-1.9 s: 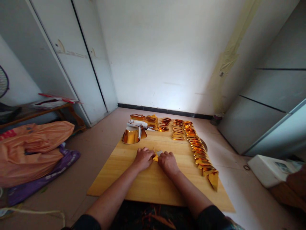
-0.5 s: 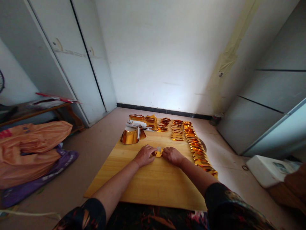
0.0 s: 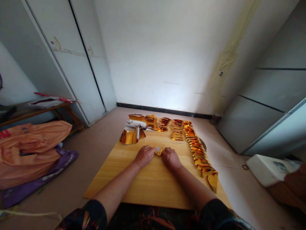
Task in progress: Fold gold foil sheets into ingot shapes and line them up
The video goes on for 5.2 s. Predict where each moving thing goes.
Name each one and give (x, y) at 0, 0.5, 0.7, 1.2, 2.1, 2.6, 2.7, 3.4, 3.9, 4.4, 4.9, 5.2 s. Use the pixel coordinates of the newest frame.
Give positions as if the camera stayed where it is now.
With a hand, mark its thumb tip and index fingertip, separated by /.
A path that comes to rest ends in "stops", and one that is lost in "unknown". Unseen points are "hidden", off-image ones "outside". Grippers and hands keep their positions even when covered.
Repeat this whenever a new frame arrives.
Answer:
left hand: (153, 152)/(156, 152) (151, 151)/(155, 148) (151, 150)/(155, 146) (151, 149)/(155, 143) (151, 148)/(154, 143) (153, 149)/(156, 150) stops
right hand: (162, 154)/(162, 155) (163, 152)/(163, 153) (164, 151)/(164, 152) (164, 149)/(165, 150) (163, 148)/(165, 149) (164, 149)/(162, 149) (163, 149)/(161, 150) (155, 150)/(161, 147) (165, 150)/(163, 150) (164, 150)/(163, 150) (161, 151)/(161, 151) (162, 149)/(161, 151)

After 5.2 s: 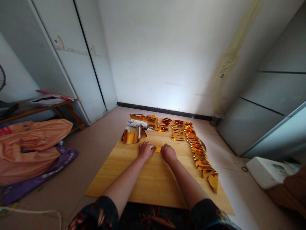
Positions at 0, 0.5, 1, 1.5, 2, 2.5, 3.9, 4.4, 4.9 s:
right hand: (162, 149)/(162, 151) (158, 148)/(156, 147) (153, 150)/(156, 146) (158, 147)/(157, 146) (160, 151)/(157, 150) (160, 150)/(158, 149) (159, 150)/(158, 151) stops

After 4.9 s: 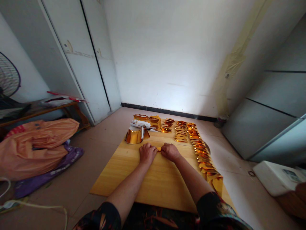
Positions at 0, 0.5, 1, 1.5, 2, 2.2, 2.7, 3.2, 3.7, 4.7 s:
gold foil sheet: (159, 149) (159, 148) (158, 151) (160, 151) (160, 151) (160, 151) (161, 151) (161, 152) (161, 152) (170, 141)
left hand: (157, 150)/(156, 150) (158, 151)/(157, 145) (158, 151)/(154, 141) (158, 152)/(155, 141) (158, 152)/(156, 141) (158, 152)/(156, 142) (158, 152)/(157, 143) (158, 153)/(153, 139) (159, 152)/(154, 139) (160, 153)/(156, 141)
right hand: (162, 151)/(163, 152) (162, 150)/(163, 153) (162, 151)/(163, 154) (163, 150)/(164, 153) (163, 150)/(164, 153) (163, 150)/(163, 153) (166, 152)/(166, 154) (166, 151)/(166, 154) (166, 150)/(167, 154) (176, 140)/(175, 141)

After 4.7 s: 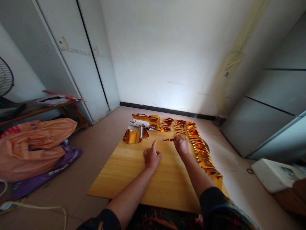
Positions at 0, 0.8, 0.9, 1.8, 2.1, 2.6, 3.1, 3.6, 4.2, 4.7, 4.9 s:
gold foil sheet: (170, 140) (166, 134) stops
left hand: (159, 153)/(156, 141) (158, 155)/(157, 144) (158, 155)/(158, 144) (158, 156)/(158, 145) (158, 156)/(158, 145) (158, 156)/(158, 145) (156, 154)/(158, 146) (142, 140)/(141, 139) (140, 140)/(140, 142) (143, 140)/(141, 144) (143, 141)/(141, 145)
right hand: (176, 139)/(175, 141) (169, 133)/(169, 134) (170, 132)/(169, 134) (169, 133)/(170, 132) (166, 136)/(166, 135) (161, 137)/(163, 137) (160, 141)/(163, 139) (155, 156)/(157, 159) (156, 159)/(157, 162) stops

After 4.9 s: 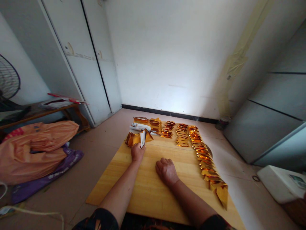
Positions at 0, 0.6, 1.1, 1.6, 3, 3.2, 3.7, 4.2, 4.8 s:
gold foil sheet: (142, 140) (137, 143) (157, 161) (161, 160) (164, 166) (163, 165) (161, 157) stops
left hand: (144, 146)/(143, 149) (138, 150)/(138, 153) (154, 177)/(157, 178) (158, 171)/(161, 164) (158, 165)/(165, 162) (156, 162)/(164, 159) (152, 158)/(159, 146) (154, 159)/(162, 155) (156, 159)/(160, 157)
right hand: (157, 165)/(159, 168) (158, 164)/(159, 167) (167, 167)/(163, 166) (168, 164)/(170, 163) (173, 181)/(167, 169) (171, 172)/(167, 171) (169, 155)/(169, 156) (168, 158)/(169, 157) (170, 156)/(170, 155)

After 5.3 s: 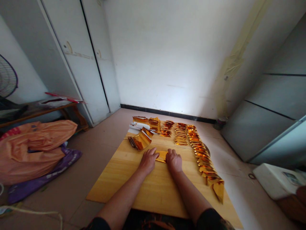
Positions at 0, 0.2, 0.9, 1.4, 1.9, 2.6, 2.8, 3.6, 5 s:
left hand: (154, 157)/(160, 155) (154, 157)/(160, 155) (158, 155)/(159, 156) (158, 158)/(160, 154) (158, 160)/(159, 154) (154, 158)/(160, 154) (157, 162)/(159, 154) (158, 155)/(158, 156) (158, 151)/(157, 149)
right hand: (168, 153)/(169, 154) (168, 154)/(168, 154) (169, 153)/(169, 153) (169, 155)/(168, 156) (161, 160)/(167, 157) (175, 160)/(170, 161) (173, 161)/(170, 161) (169, 157)/(167, 157) (169, 154)/(168, 155)

